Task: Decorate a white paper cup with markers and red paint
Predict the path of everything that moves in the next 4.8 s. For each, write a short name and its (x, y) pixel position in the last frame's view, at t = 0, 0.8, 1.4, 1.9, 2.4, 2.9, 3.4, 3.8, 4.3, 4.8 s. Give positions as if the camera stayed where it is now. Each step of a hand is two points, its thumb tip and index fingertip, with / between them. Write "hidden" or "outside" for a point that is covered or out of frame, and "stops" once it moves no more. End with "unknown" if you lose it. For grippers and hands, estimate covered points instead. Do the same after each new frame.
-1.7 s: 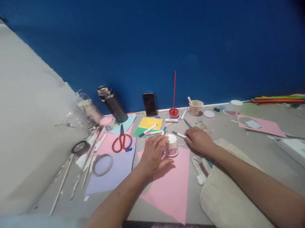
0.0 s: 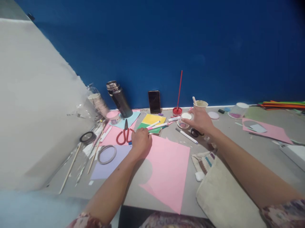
pink paper sheet with curved cutouts: (167, 171) (163, 177) (161, 179) (163, 172) stops
thin whitish tape roll: (107, 154) (107, 154) (107, 154) (110, 152) (153, 158) (164, 155) stops
white marker with lavender end: (188, 136) (188, 136) (188, 136) (188, 136) (188, 136) (188, 136) (187, 136) (187, 136) (178, 146) (181, 143)
grey marker cap: (178, 130) (178, 130) (178, 130) (178, 130) (178, 130) (178, 130) (178, 130) (178, 133) (164, 146) (165, 147)
left hand: (149, 133)/(148, 135) (171, 200)/(175, 162) (158, 181)/(155, 156) (117, 154)/(113, 149) (152, 168)/(152, 148) (165, 164)/(169, 148) (165, 164)/(169, 148) (166, 163)/(169, 149) (163, 148)/(165, 142) (164, 148)/(167, 149)
right hand: (182, 119)/(187, 115) (175, 147)/(175, 148) (178, 150)/(180, 154) (198, 129)/(199, 132) (199, 123)/(199, 125) (196, 122)/(197, 125) (188, 132)/(193, 135) (190, 136)/(192, 138) (176, 145)/(176, 146) (173, 143)/(171, 145)

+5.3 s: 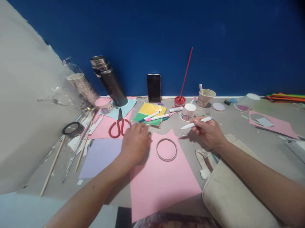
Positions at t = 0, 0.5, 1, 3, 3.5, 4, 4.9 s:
thin whitish tape roll: (167, 149) (166, 148) (159, 143) stops
white marker with lavender end: (196, 123) (195, 137) (190, 141) hidden (188, 148) (172, 146) (147, 142)
grey marker cap: (151, 137) (139, 133) stops
left hand: (149, 137)/(150, 135) (164, 163)/(167, 167) (158, 163)/(162, 166) (165, 164)/(166, 165) (169, 166)/(169, 166) (165, 170)/(167, 166) (167, 173)/(169, 168)
right hand: (192, 119)/(192, 122) (187, 141)/(178, 135) (187, 150)/(175, 145) unknown

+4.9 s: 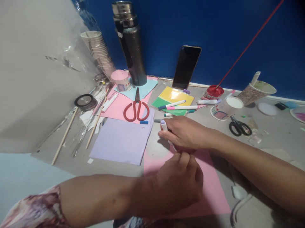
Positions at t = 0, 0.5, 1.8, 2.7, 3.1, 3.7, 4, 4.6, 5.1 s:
thin whitish tape roll: (185, 142) (184, 142) (192, 145) (192, 145) (190, 139) (112, 124) stops
white marker with lavender end: (166, 133) (185, 117) (209, 180) (232, 179) (247, 152) (220, 135) (217, 132) (221, 133) (229, 153)
blue marker cap: (144, 122) (144, 122) (144, 122) (144, 122) (144, 122) (144, 122) (144, 122) (144, 123) (192, 140)
left hand: (189, 176)/(190, 170) (189, 174)/(192, 169) (185, 152)/(205, 128) (184, 136)/(188, 140) (185, 145)/(182, 149) (113, 134)/(114, 135) (137, 130)/(138, 133) (142, 126)/(145, 125) (192, 144)/(196, 144)
right hand: (159, 131)/(166, 135) (178, 114)/(185, 123) (198, 177)/(197, 176) (215, 173)/(211, 170) (233, 147)/(226, 146) (213, 144)/(209, 132) (211, 141)/(207, 132) (225, 138)/(216, 130) (229, 155)/(217, 147)

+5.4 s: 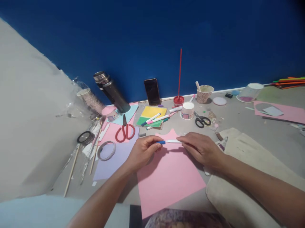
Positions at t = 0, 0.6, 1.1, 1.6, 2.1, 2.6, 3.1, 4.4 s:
pink paper sheet with curved cutouts: (167, 174) (167, 174) (169, 171) (159, 172) (154, 149) (159, 147) (158, 148) (142, 140)
white marker with lavender end: (179, 141) (180, 144) (190, 124) stops
blue marker cap: (162, 142) (167, 144) (181, 121) stops
black-handled scissors: (201, 120) (201, 120) (201, 120) (201, 120) (199, 119) (210, 114) (193, 125) (187, 137)
left hand: (160, 144)/(164, 144) (163, 141)/(165, 137) (157, 204)/(165, 197) (126, 190)/(138, 188) (137, 164)/(134, 156) (155, 171)/(158, 170) (134, 168)/(140, 163) (138, 147)/(144, 134)
right hand: (184, 144)/(176, 140) (182, 143)/(176, 142) (189, 132)/(185, 133) (187, 129)/(182, 139) (201, 122)/(204, 122) (208, 114)/(208, 118) (187, 127)/(193, 135) (183, 142)/(181, 147)

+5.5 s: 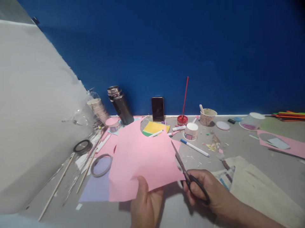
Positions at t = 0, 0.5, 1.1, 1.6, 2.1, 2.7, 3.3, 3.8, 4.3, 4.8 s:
pink paper sheet with curved cutouts: (144, 161) (145, 161) (145, 162) (144, 174) (144, 174) (144, 174) (143, 173) (140, 173) stops
black-handled scissors: (187, 175) (186, 175) (186, 174) (181, 178) (180, 177) (179, 176) (180, 180) (180, 181) (180, 182) (179, 179)
left hand: (139, 170)/(148, 156) (136, 172)/(145, 158) (134, 173)/(145, 159) (140, 179)/(143, 164) (142, 182)/(144, 169) (143, 180)/(146, 168) (135, 181)/(147, 167) (132, 182)/(138, 167) (135, 178)/(139, 164) (137, 180)/(143, 166)
right hand: (188, 183)/(186, 194) (185, 185)/(186, 194) (187, 186)/(187, 196) (180, 182)/(189, 206) (181, 182)/(194, 210) (181, 180)/(192, 210) (181, 187)/(189, 211) (180, 190)/(190, 212) (179, 193)/(192, 214) (177, 189)/(191, 208)

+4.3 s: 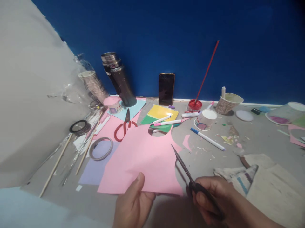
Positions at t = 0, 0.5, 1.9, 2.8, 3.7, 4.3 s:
pink paper sheet with curved cutouts: (142, 161) (143, 161) (142, 162) (141, 164) (141, 168) (140, 169)
black-handled scissors: (192, 181) (193, 180) (194, 186) (193, 188) (195, 190) (196, 191)
left hand: (136, 168)/(141, 151) (138, 170)/(145, 154) (141, 174)/(145, 154) (136, 175)/(145, 162) (135, 178)/(143, 158) (135, 181)/(142, 163)
right hand: (189, 192)/(201, 214) (189, 191)/(203, 211) (196, 200)/(207, 215) (194, 200)/(205, 218) (198, 213)/(211, 221) (193, 210)/(211, 222)

